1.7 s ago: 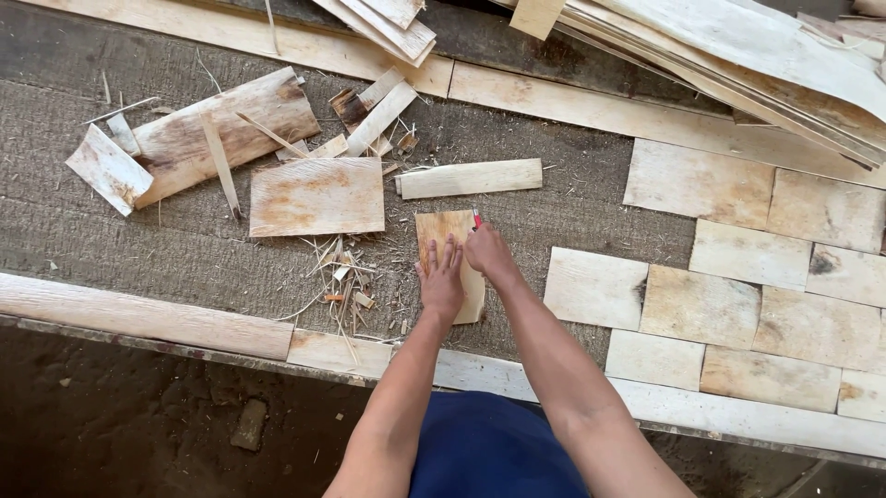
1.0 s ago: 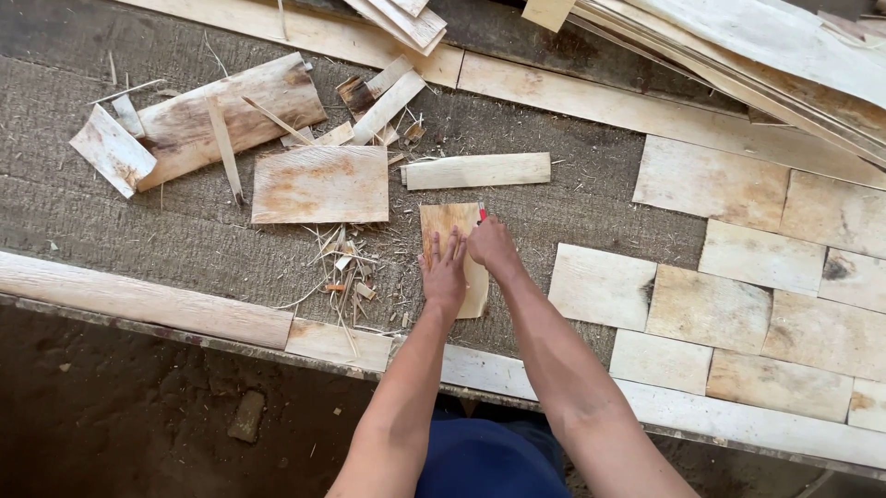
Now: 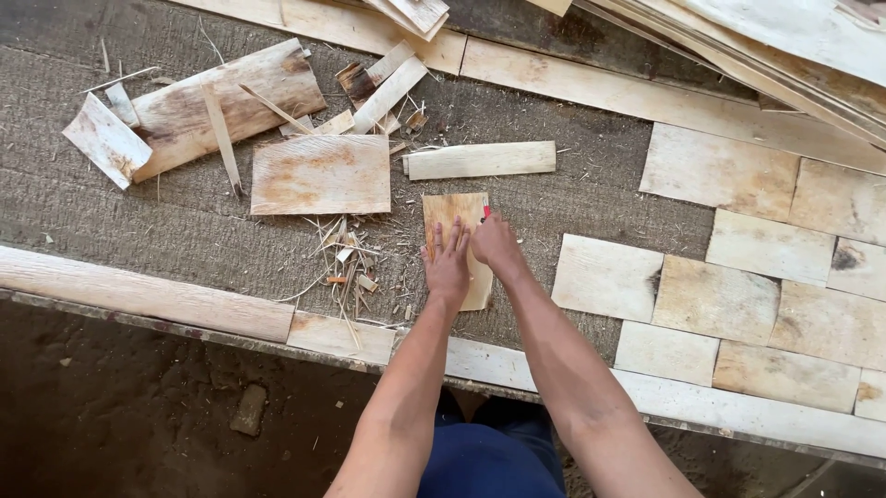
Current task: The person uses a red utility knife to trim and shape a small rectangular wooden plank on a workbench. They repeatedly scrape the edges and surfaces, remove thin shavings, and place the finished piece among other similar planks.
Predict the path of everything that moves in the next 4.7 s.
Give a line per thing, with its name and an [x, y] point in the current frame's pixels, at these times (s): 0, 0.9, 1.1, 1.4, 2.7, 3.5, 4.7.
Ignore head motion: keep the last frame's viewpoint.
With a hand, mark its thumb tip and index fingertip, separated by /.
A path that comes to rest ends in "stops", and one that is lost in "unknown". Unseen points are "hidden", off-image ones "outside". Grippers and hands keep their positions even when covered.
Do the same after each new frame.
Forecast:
red utility knife: [487, 214] [489, 230] [489, 232] [490, 240] [497, 287] [503, 326] [531, 307]
left hand: [470, 281]/[469, 230] [464, 276]/[469, 230] [461, 273]/[469, 230] [460, 264]/[470, 228] [468, 277]/[469, 226] [469, 278]/[468, 228] [462, 250]/[428, 227]
right hand: [471, 234]/[489, 230] [475, 246]/[488, 248] [476, 248]/[488, 248] [479, 254]/[492, 252] [485, 296]/[495, 300] [490, 329]/[492, 339] [487, 288]/[492, 283]

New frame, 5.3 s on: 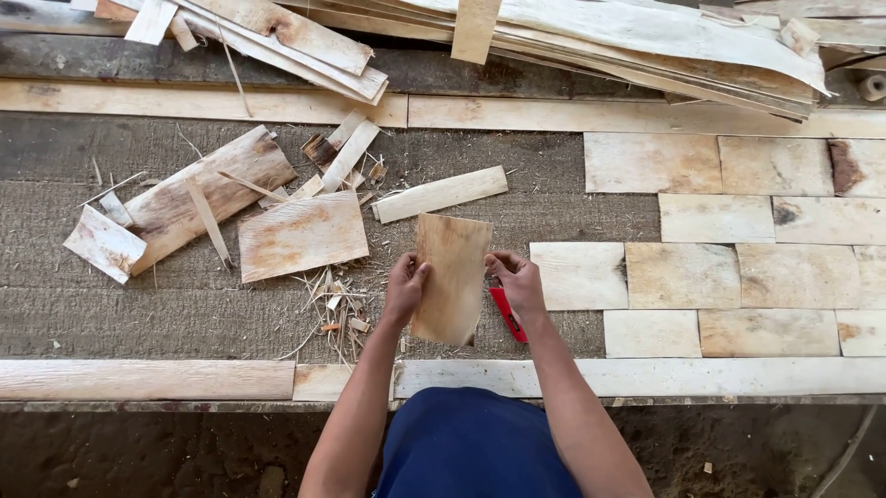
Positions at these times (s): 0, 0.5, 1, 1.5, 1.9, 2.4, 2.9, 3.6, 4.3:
small rectangular wooden plank: [450, 278] [463, 284] [457, 271] [456, 265] [456, 263] [453, 263] [448, 264] [419, 255] [386, 249]
thin wood sliver: hidden hidden hidden hidden hidden hidden hidden [536, 252] [596, 248]
left hand: [425, 268]/[425, 263] [435, 267]/[439, 262] [428, 259]/[431, 256] [427, 252]/[428, 250] [434, 256]/[435, 255] [427, 252]/[430, 249] [427, 256]/[424, 254] [394, 251]/[393, 252] [362, 250]/[363, 254]
right hand: [484, 255]/[485, 256] [498, 257]/[492, 258] [489, 266]/[486, 272] [480, 262]/[498, 257] [475, 260]/[491, 254] [475, 261]/[486, 254] [476, 278]/[482, 272] [511, 260]/[515, 263] [577, 250]/[582, 254]

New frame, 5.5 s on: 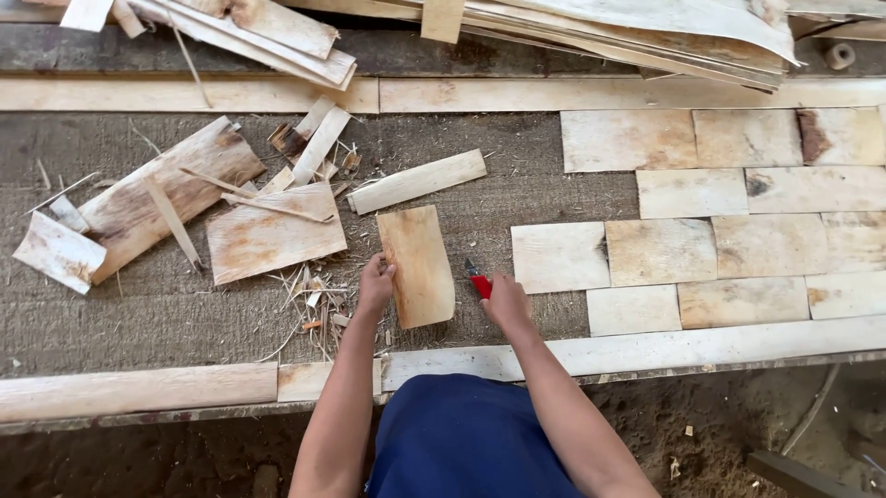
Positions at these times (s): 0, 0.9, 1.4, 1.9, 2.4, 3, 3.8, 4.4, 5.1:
small rectangular wooden plank: [417, 266] [432, 251] [430, 250] [445, 247] [444, 288] [441, 277] stops
red utility knife: [482, 286] [495, 283] [495, 280] [515, 247] [505, 249] [496, 262] [479, 244] [450, 231] [450, 231]
left hand: [391, 267]/[392, 254] [403, 250]/[401, 234] [397, 252]/[386, 228] [421, 247]/[420, 251] [450, 255]/[441, 258] [434, 231]/[421, 237] [443, 270]/[433, 231] stops
right hand: [481, 303]/[492, 289] [467, 284]/[475, 279] [470, 289]/[478, 279] [493, 234]/[499, 235] [479, 235]/[490, 243] [467, 259]/[475, 256] [464, 252]/[474, 253] [441, 244]/[455, 245] [442, 246]/[454, 248]

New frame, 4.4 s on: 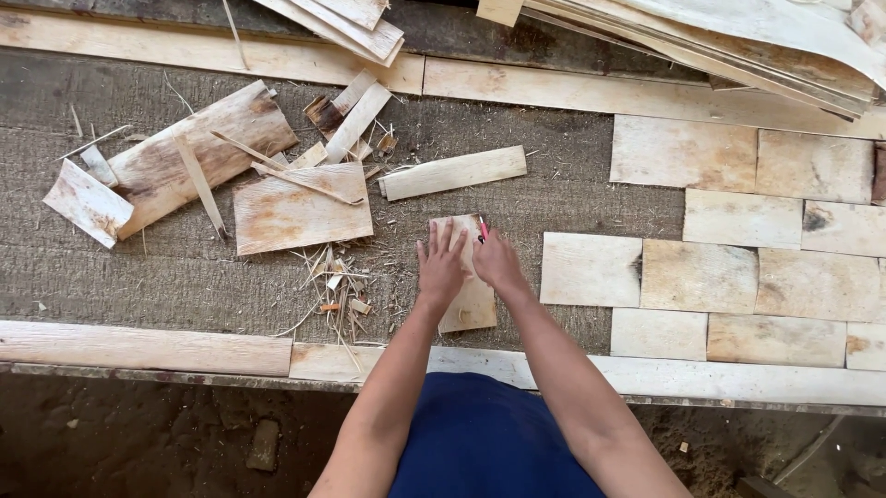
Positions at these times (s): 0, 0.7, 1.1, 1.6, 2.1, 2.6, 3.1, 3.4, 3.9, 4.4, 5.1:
red utility knife: [483, 232] [482, 231] [483, 230] [484, 240] [485, 250] [486, 260] [489, 273] [489, 277] [490, 278] [492, 290] [494, 308]
left hand: [470, 278]/[466, 233] [470, 277]/[466, 234] [469, 275]/[466, 232] [469, 275]/[465, 233] [467, 275]/[466, 234] [469, 275]/[465, 233] [470, 273]/[467, 230] [468, 273]/[465, 230] [469, 305]/[473, 268] [469, 305]/[474, 267] [470, 301]/[473, 260]
right hand: [472, 244]/[486, 247] [472, 246]/[484, 249] [476, 245]/[485, 248] [471, 255]/[483, 259] [475, 265]/[489, 264] [477, 274]/[489, 274] [479, 284]/[492, 286] [480, 289]/[492, 289] [480, 292]/[491, 290] [479, 306]/[489, 304] [479, 320]/[490, 322]

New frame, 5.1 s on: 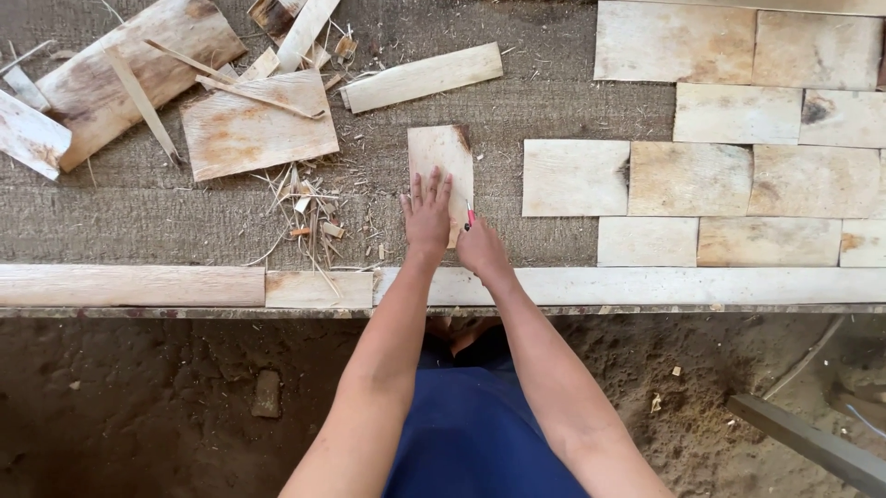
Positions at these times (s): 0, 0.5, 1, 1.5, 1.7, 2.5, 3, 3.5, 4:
small rectangular wooden plank: [442, 187] [440, 186] [442, 187] [442, 187] [443, 187] [446, 191] [449, 190] [464, 191] [502, 184]
red utility knife: [471, 220] [469, 230] [471, 241] [471, 254] [472, 259] [467, 271] [503, 286] [539, 257] [570, 200]
left hand: [449, 222]/[449, 177] [450, 223]/[448, 177] [452, 223]/[450, 177] [451, 223]/[449, 177] [451, 223]/[449, 177] [451, 226]/[435, 183] [454, 226]/[416, 179] [448, 198]/[437, 184] [480, 193]/[466, 175]
right hand: [455, 232]/[468, 236] [460, 242]/[472, 243] [463, 250]/[474, 252] [460, 265]/[476, 264] [462, 271]/[475, 272] [457, 278]/[469, 282] [487, 273]/[489, 277] [515, 250]/[517, 250] [541, 189]/[543, 192]

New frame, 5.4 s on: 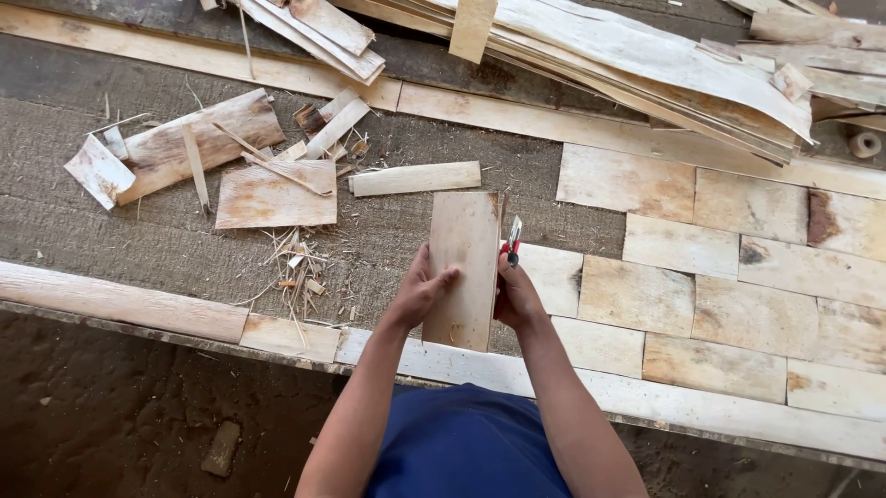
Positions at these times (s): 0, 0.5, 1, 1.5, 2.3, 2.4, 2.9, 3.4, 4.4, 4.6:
small rectangular wooden plank: [462, 270] [450, 280] [428, 263] [425, 275] [422, 266] stops
red utility knife: [512, 250] [499, 268] [485, 276] [471, 278] [459, 260] [455, 251] [437, 226] [433, 222] [434, 235] [435, 239]
left hand: [458, 267]/[446, 247] [437, 284]/[433, 282] [410, 251]/[380, 228] [414, 256]/[385, 230] [424, 255]/[401, 226] [422, 255]/[399, 227] [419, 252]/[393, 228] stops
right hand: [498, 257]/[489, 268] [481, 269]/[482, 277] [458, 279]/[467, 268] [450, 285]/[459, 289] [447, 253]/[450, 263] [443, 243]/[448, 255] [432, 235]/[443, 243] [425, 232]/[437, 242] [430, 245]/[443, 247] [430, 249]/[443, 253]

